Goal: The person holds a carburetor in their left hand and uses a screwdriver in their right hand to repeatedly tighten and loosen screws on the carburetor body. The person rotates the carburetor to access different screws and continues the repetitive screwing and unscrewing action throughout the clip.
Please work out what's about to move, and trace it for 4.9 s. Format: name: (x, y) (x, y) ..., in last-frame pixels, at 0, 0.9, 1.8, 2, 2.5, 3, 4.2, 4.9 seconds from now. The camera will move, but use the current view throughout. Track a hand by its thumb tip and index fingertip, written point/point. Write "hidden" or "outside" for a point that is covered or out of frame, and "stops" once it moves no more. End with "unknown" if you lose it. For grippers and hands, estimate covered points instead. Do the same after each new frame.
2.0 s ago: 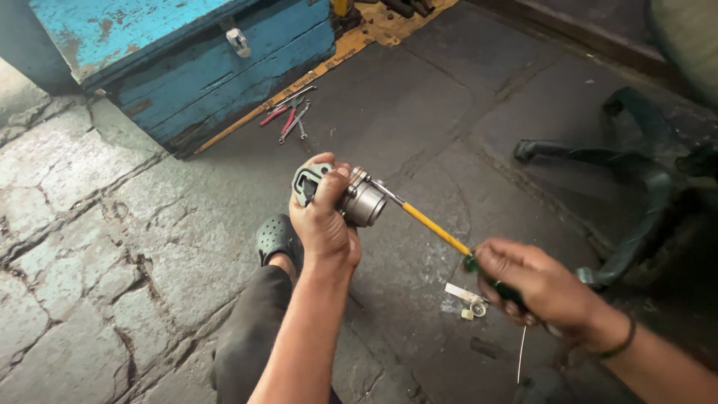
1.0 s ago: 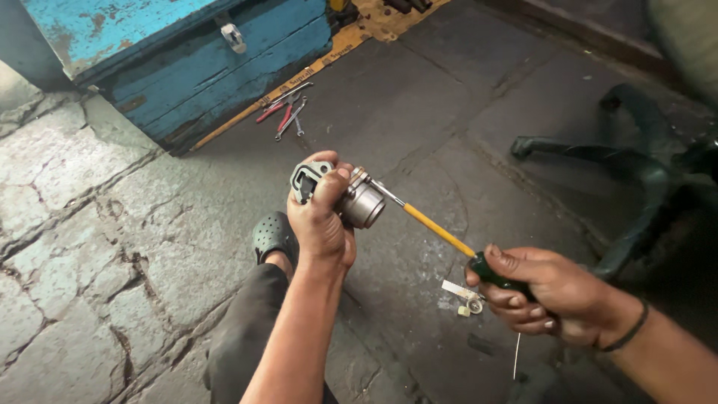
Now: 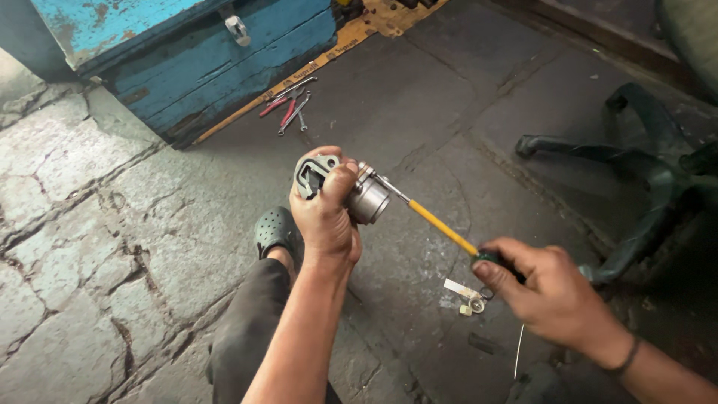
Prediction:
silver metal carburetor: (351, 189) (358, 196) (347, 200) (347, 201) (349, 206) (346, 208) (383, 210) (395, 171)
yellow screwdriver with green handle: (464, 245) (464, 249) (461, 240) (459, 242) (458, 236) (461, 247) (515, 229) (547, 203)
left hand: (347, 167)/(334, 151) (357, 173)/(340, 162) (337, 175)/(328, 166) (339, 178)/(327, 167) (342, 177)/(330, 174) (353, 184)/(331, 178) (356, 194)/(384, 189) (373, 135)/(408, 146)
right hand: (480, 270)/(481, 267) (482, 244)/(487, 292) (474, 270)/(480, 240) (478, 273)/(481, 240) (479, 265)/(477, 231) (470, 257)/(490, 260) (528, 245)/(536, 248) (547, 220)/(549, 212)

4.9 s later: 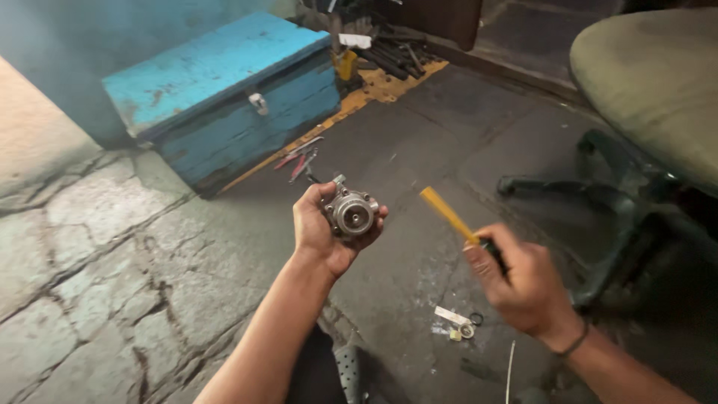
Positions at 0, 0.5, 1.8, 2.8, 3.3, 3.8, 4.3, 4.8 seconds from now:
silver metal carburetor: (350, 212) (340, 239) (398, 242) (388, 243) (398, 239) (400, 231) (404, 236) (400, 241)
yellow screwdriver with green handle: (468, 235) (441, 255) (435, 214) (428, 221) (444, 220) (437, 235) (425, 261) (421, 274)
left hand: (330, 184)/(360, 192) (298, 201)/(341, 209) (387, 217)/(433, 251) (377, 215)/(420, 229) (366, 204)/(401, 226) (405, 238)/(408, 233) (407, 247)/(404, 248) (398, 256)/(409, 246)
right hand: (466, 249)/(474, 243) (453, 274)/(448, 279) (426, 236)/(421, 225) (408, 268)/(421, 233) (419, 256)/(437, 231) (421, 254)/(430, 225) (424, 268)/(431, 230) (419, 278)/(430, 237)

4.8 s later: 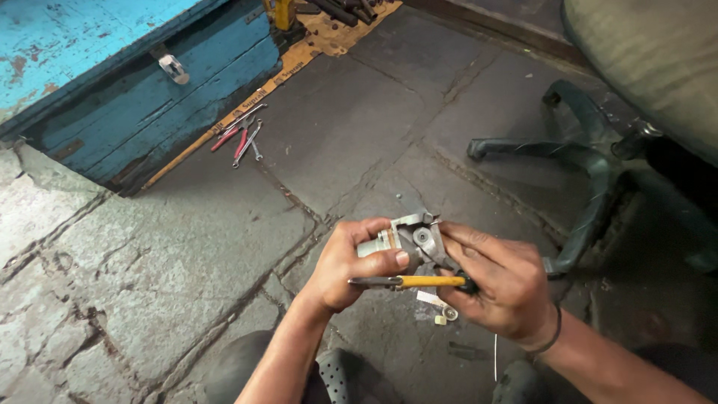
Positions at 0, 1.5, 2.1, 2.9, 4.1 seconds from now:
silver metal carburetor: (403, 240) (353, 231) (355, 239) (353, 238) (392, 218)
yellow screwdriver with green handle: (435, 281) (433, 328) (422, 331) (425, 308) (451, 311)
left hand: (402, 259)/(409, 240) (336, 206)/(356, 219) (340, 212)/(355, 228) (336, 212)/(352, 227) (377, 195)/(395, 199)
right hand: (433, 285)/(441, 234) (448, 331)/(430, 298) (430, 337)/(424, 303) (432, 320)/(428, 286) outside

